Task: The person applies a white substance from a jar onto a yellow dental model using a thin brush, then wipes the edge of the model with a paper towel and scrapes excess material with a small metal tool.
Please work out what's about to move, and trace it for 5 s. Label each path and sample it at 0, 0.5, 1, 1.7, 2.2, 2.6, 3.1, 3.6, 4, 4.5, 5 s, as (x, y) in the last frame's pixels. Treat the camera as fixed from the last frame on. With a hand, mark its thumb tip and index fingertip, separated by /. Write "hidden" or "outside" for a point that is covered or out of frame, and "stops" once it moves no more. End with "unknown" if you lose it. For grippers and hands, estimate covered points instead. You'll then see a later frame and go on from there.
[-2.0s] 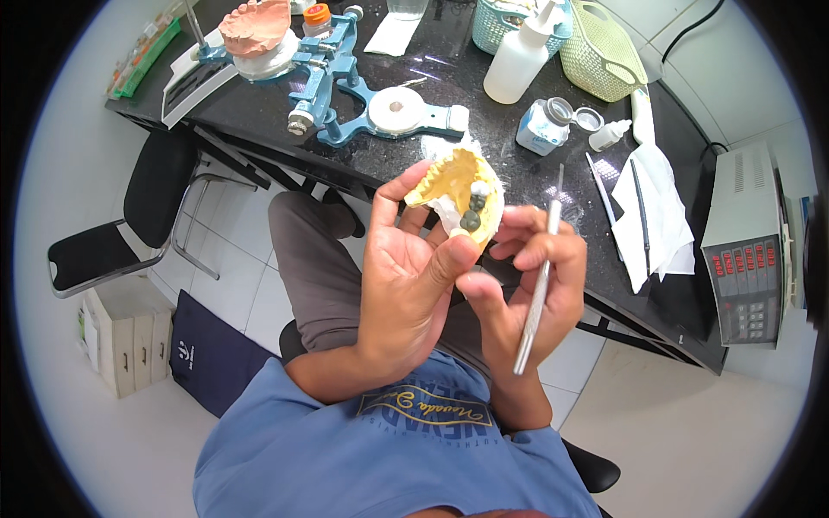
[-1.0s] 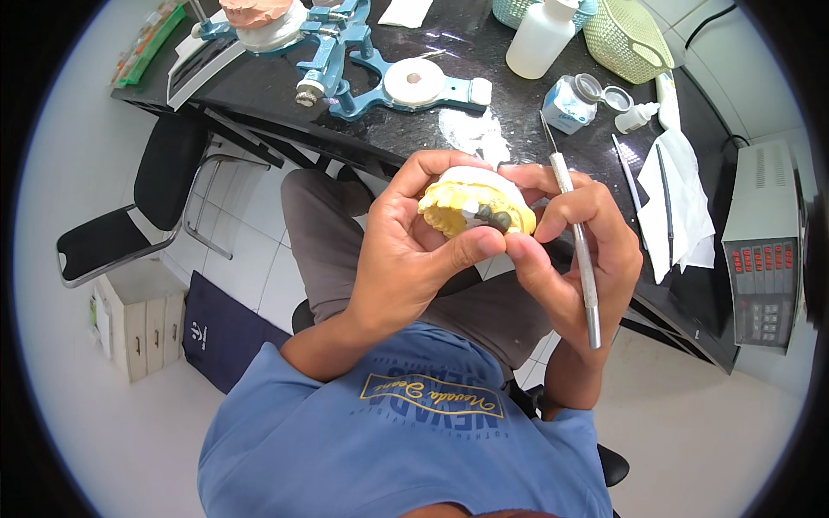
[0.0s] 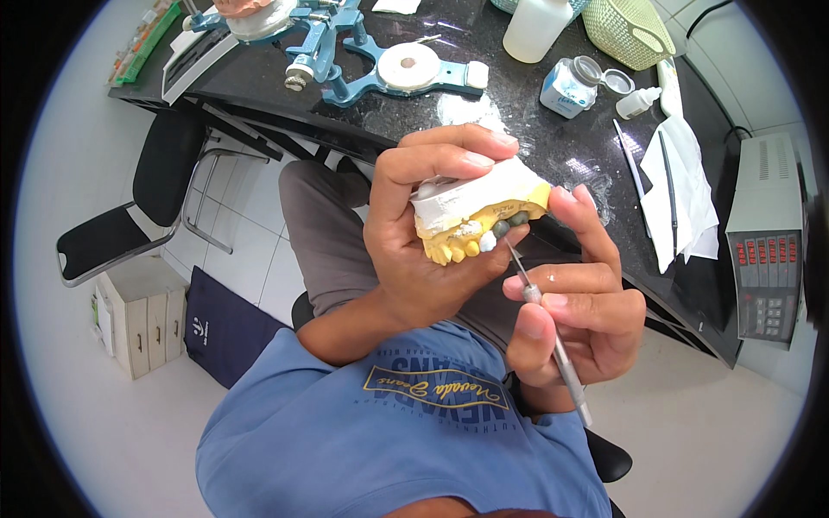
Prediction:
yellow dental model with white base: (479, 210) (473, 217) (447, 242) (446, 233) (448, 230) (450, 235) (454, 235) stops
metal scalpel knife: (549, 334) (547, 331) (545, 281) (580, 282) (533, 342) (527, 347) (529, 347) (523, 350) (525, 351) (524, 349) (543, 347)
left hand: (529, 229)/(478, 161) (525, 237)/(471, 168) (459, 268)/(463, 186) (452, 254)/(459, 174) (494, 249)/(453, 185) (501, 260)/(447, 188) (504, 256)/(451, 189) (512, 258)/(457, 192) (520, 260)/(459, 190) (520, 259)/(460, 189) (506, 258)/(462, 200)
right hand: (515, 292)/(558, 288) (523, 302)/(556, 293) (510, 243)/(544, 247) (576, 257)/(586, 256) (484, 316)/(531, 308) (476, 313)/(519, 316) (476, 313)/(517, 318) (493, 317)/(523, 315) (500, 317)/(527, 316) (500, 317)/(530, 313) (510, 319)/(537, 315)

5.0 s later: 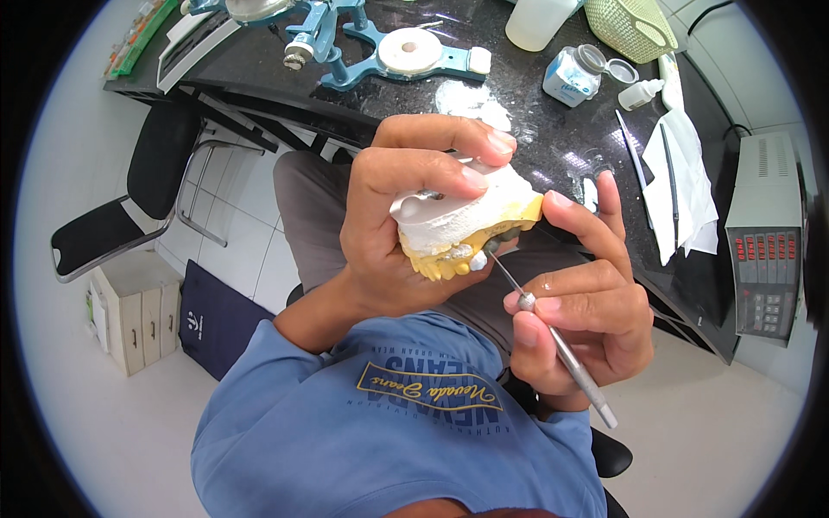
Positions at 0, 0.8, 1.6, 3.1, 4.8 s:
left hand: (513, 243)/(471, 179) (516, 246)/(480, 186) (523, 247)/(485, 177) (528, 251)/(479, 176) (529, 253)/(477, 177)
right hand: (518, 307)/(546, 303) (519, 306)/(546, 303) (520, 303)/(546, 301) (529, 323)/(556, 309) (535, 337)/(566, 314)

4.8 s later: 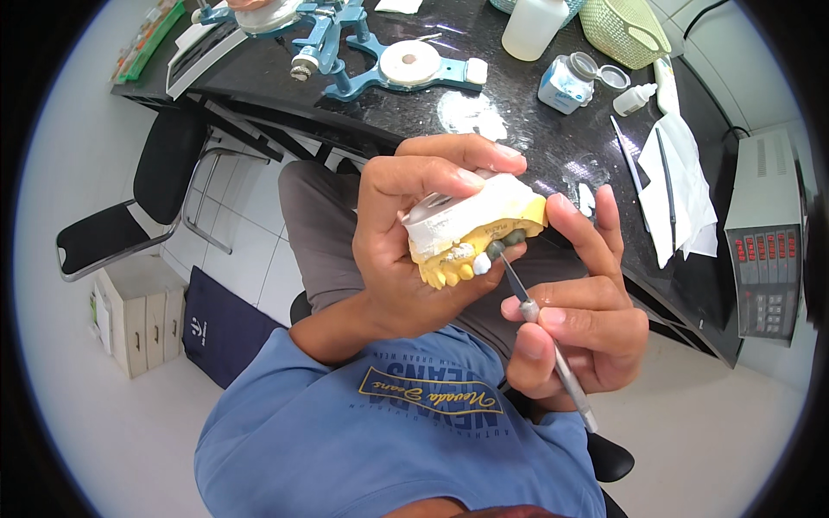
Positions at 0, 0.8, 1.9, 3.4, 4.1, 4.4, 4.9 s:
yellow dental model with white base: (471, 228) (478, 227) (476, 235) hidden (485, 236) (487, 234) (493, 234)
metal scalpel knife: (549, 343) (545, 336) (565, 345) (565, 339) (565, 340) (567, 340) (572, 340)
left hand: (521, 253)/(467, 179) (527, 254)/(475, 172) (524, 259)/(489, 196) unknown
right hand: (526, 330)/(557, 309) (522, 318)/(549, 304) (537, 331)/(557, 313) (541, 317)/(560, 306) (541, 315)/(557, 304) (542, 319)/(559, 305) (546, 319)/(565, 308)

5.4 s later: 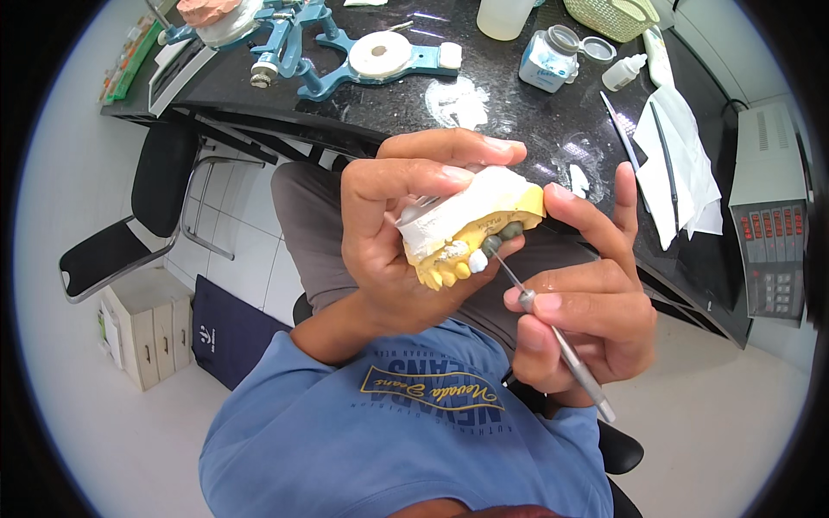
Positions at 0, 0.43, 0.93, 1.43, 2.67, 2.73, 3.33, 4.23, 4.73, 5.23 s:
yellow dental model with white base: (468, 225) (470, 226) (474, 223) (480, 214) (501, 230) (507, 232) (478, 191) (465, 215) stops
metal scalpel knife: (556, 333) (551, 336) (550, 333) (612, 278) (611, 237) (616, 235) (584, 263) (625, 240) (555, 287) (541, 299)
left hand: (525, 253)/(465, 170) (528, 252)/(465, 170) (523, 240)/(466, 167) (516, 251)/(489, 166) (459, 208)/(504, 184) (431, 189)/(504, 182) (506, 254)/(438, 134) (489, 282)/(439, 173) (490, 270)/(444, 193) (491, 273)/(445, 205)
right hand: (526, 314)/(552, 296) (521, 313)/(543, 300) (521, 308)/(541, 295) (575, 245)/(615, 243) (533, 209)/(559, 175) (541, 203)/(562, 171) (492, 259)/(562, 197) (632, 279)/(591, 169) (497, 271)/(562, 256) (481, 278)/(549, 268)

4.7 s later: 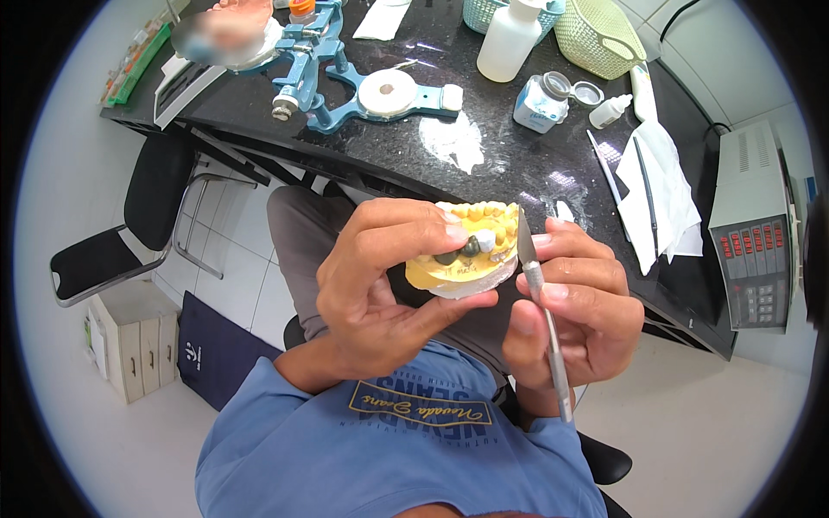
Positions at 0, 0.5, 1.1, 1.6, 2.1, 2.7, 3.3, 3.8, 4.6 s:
yellow dental model with white base: (466, 251) (467, 256) (471, 259) (473, 259) (474, 256) (475, 232) (444, 223) (440, 237) (441, 249)
metal scalpel knife: (545, 311) (534, 322) (538, 322) (543, 321) (564, 331) (561, 290) (564, 307) (546, 330) (519, 340)
left hand: (487, 297)/(452, 232) (488, 300)/(455, 243) (491, 302)/(462, 251) (495, 300)/(464, 249) (494, 302)/(463, 240) (464, 275)/(428, 174) (397, 205)/(457, 181) (482, 241)/(454, 184) (477, 238)/(456, 184)
right hand: (496, 299)/(552, 286) (482, 305)/(541, 296) (487, 305)/(542, 300) (489, 307)/(547, 298) (523, 325)/(577, 302) (473, 293)/(541, 233) (550, 285)/(573, 255) (513, 309)/(536, 283) (497, 322)/(513, 305)

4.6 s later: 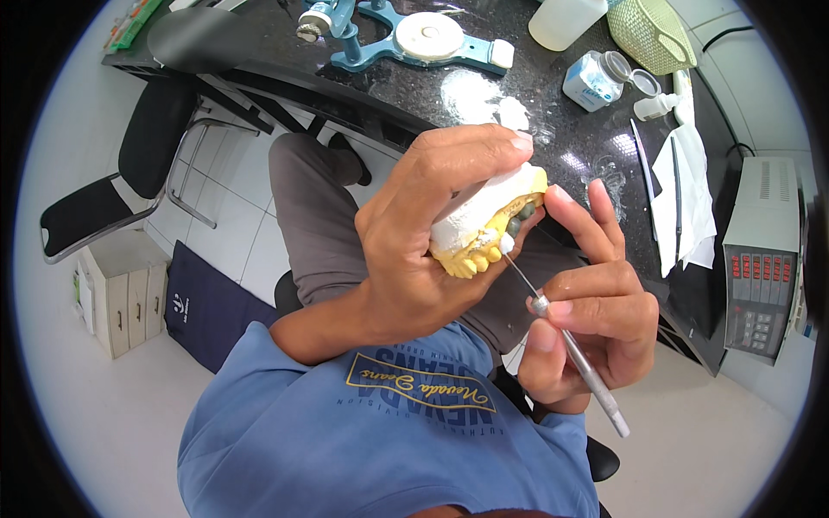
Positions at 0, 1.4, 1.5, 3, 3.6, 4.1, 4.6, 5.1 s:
yellow dental model with white base: (484, 219) (485, 219) (489, 223) (498, 230) (504, 228) (511, 229) stops
left hand: (522, 212)/(520, 146) (521, 212)/(515, 142) (523, 217)/(519, 147) (526, 226)/(526, 160) (525, 224)/(531, 160) (527, 223)/(536, 159) stops
right hand: (543, 314)/(565, 297) (543, 321)/(567, 308) (539, 324)/(565, 309) (513, 315)/(563, 298) (519, 305)/(568, 296) (537, 296)/(582, 298) (524, 306)/(571, 300) (519, 314)/(567, 300)

